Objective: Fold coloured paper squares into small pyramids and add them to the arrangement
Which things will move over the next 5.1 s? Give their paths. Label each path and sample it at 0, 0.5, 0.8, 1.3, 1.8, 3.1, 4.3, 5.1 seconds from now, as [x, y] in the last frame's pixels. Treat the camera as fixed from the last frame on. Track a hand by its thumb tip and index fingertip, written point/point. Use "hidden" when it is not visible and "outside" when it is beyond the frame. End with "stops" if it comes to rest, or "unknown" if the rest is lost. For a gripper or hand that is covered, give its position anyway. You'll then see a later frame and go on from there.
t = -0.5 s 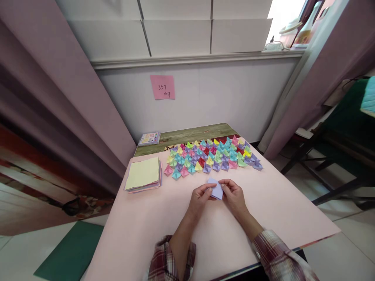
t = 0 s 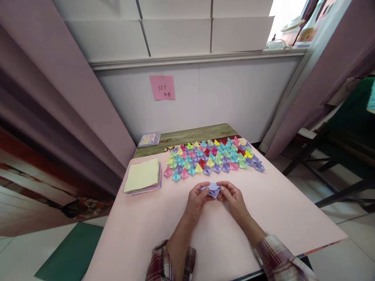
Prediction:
left hand: [208, 188]/[210, 183] [214, 197]/[210, 184] [213, 193]/[210, 186] [210, 190]/[209, 184] [211, 190]/[212, 185] [210, 190]/[205, 191] [206, 190]/[208, 189] [209, 190]/[209, 190]
right hand: [221, 187]/[218, 185] [216, 193]/[217, 186] [217, 192]/[218, 187] [217, 191]/[218, 186] [224, 188]/[219, 188] [218, 190]/[220, 188] [215, 195]/[214, 187] [215, 193]/[215, 192]

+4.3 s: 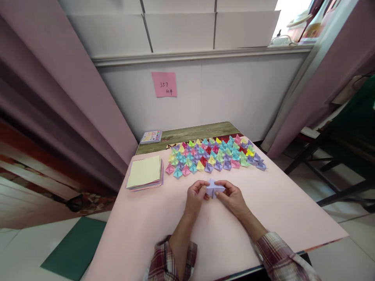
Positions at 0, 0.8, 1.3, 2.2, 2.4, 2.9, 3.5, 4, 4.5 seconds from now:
left hand: [208, 187]/[209, 186] [211, 187]/[211, 187] [217, 193]/[215, 194] [211, 188]/[213, 189] [211, 187]/[212, 185] [210, 189]/[214, 187] [210, 189]/[214, 186] [210, 187]/[214, 191] [220, 200]/[218, 199]
right hand: [216, 192]/[215, 184] [216, 190]/[216, 189] [218, 188]/[219, 191] [220, 188]/[216, 191] [220, 189]/[215, 190] [218, 189]/[215, 187] [217, 192]/[215, 193] [221, 189]/[223, 194] [222, 190]/[225, 195]

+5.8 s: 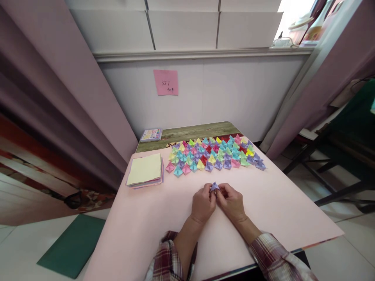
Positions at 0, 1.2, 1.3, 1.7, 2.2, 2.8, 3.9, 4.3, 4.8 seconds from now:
lavender origami paper: [214, 188] [214, 188] [215, 188] [219, 189] [215, 196] [216, 190] [213, 187] [213, 188] [212, 193]
left hand: [212, 193]/[215, 188] [215, 191]/[214, 183] [217, 192]/[215, 182] [218, 192]/[218, 182] [218, 193]/[213, 179] [219, 192]/[212, 184] [215, 189]/[214, 183] [213, 186]/[209, 180] [212, 185]/[210, 188]
right hand: [218, 190]/[217, 190] [222, 189]/[216, 185] [223, 189]/[217, 185] [227, 188]/[219, 185] [215, 188]/[215, 187] [221, 184]/[220, 180] [218, 187]/[217, 186] [218, 186]/[218, 186] [216, 188]/[216, 183]

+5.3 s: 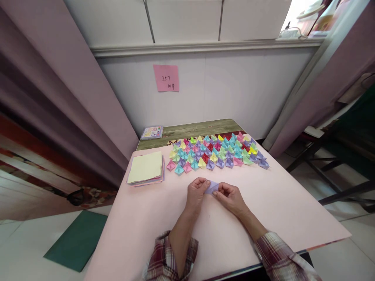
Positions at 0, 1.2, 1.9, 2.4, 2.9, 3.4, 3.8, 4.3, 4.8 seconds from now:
left hand: [210, 182]/[208, 183] [219, 191]/[216, 193] [216, 186]/[213, 183] [216, 185]/[214, 186] [214, 184]/[209, 183] [216, 186]/[209, 180] [210, 184]/[210, 187] [216, 188]/[215, 189] [217, 186]/[216, 192]
right hand: [214, 193]/[218, 196] [220, 186]/[220, 186] [219, 188]/[219, 184] [220, 185]/[220, 187] [218, 186]/[220, 189] [218, 186]/[219, 190] [220, 184]/[221, 187] [219, 185]/[219, 187] [219, 187]/[217, 183]

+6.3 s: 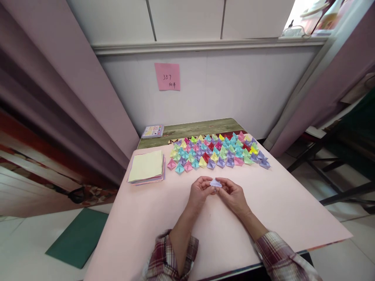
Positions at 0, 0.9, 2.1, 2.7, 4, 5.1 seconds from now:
lavender origami paper: [216, 183] [215, 189] [214, 187] [212, 185] [213, 187] [211, 189]
left hand: [216, 188]/[212, 181] [215, 187]/[214, 190] [212, 184]/[211, 182] [211, 189]/[213, 188] [211, 189]/[211, 192] [209, 191]/[213, 188]
right hand: [217, 188]/[216, 180] [217, 189]/[217, 192] [228, 184]/[227, 180] [218, 185]/[213, 180] [218, 189]/[215, 186] [216, 191]/[213, 189]

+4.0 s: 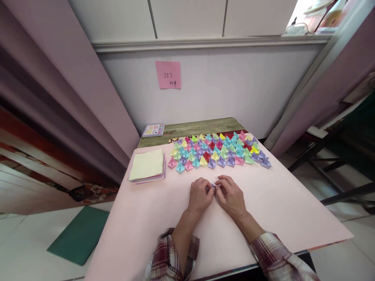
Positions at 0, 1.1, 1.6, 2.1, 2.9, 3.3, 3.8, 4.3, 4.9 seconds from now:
lavender origami paper: [213, 187] [211, 188] [211, 186] [212, 186] [213, 185] [214, 183] [265, 170] [262, 168] [262, 168]
left hand: [212, 188]/[211, 191] [209, 190]/[214, 187] [206, 185]/[210, 185] [205, 187]/[210, 185] [191, 177]/[194, 176] [194, 177]/[196, 176] [196, 178]/[198, 176] [197, 177]/[198, 176] [184, 176]/[181, 176]
right hand: [219, 188]/[215, 185] [216, 190]/[213, 189] [218, 188]/[215, 187] [220, 187]/[215, 186] [228, 184]/[223, 179] [225, 188]/[220, 187] [272, 174]/[269, 172] [264, 172]/[265, 168] [224, 191]/[225, 194]

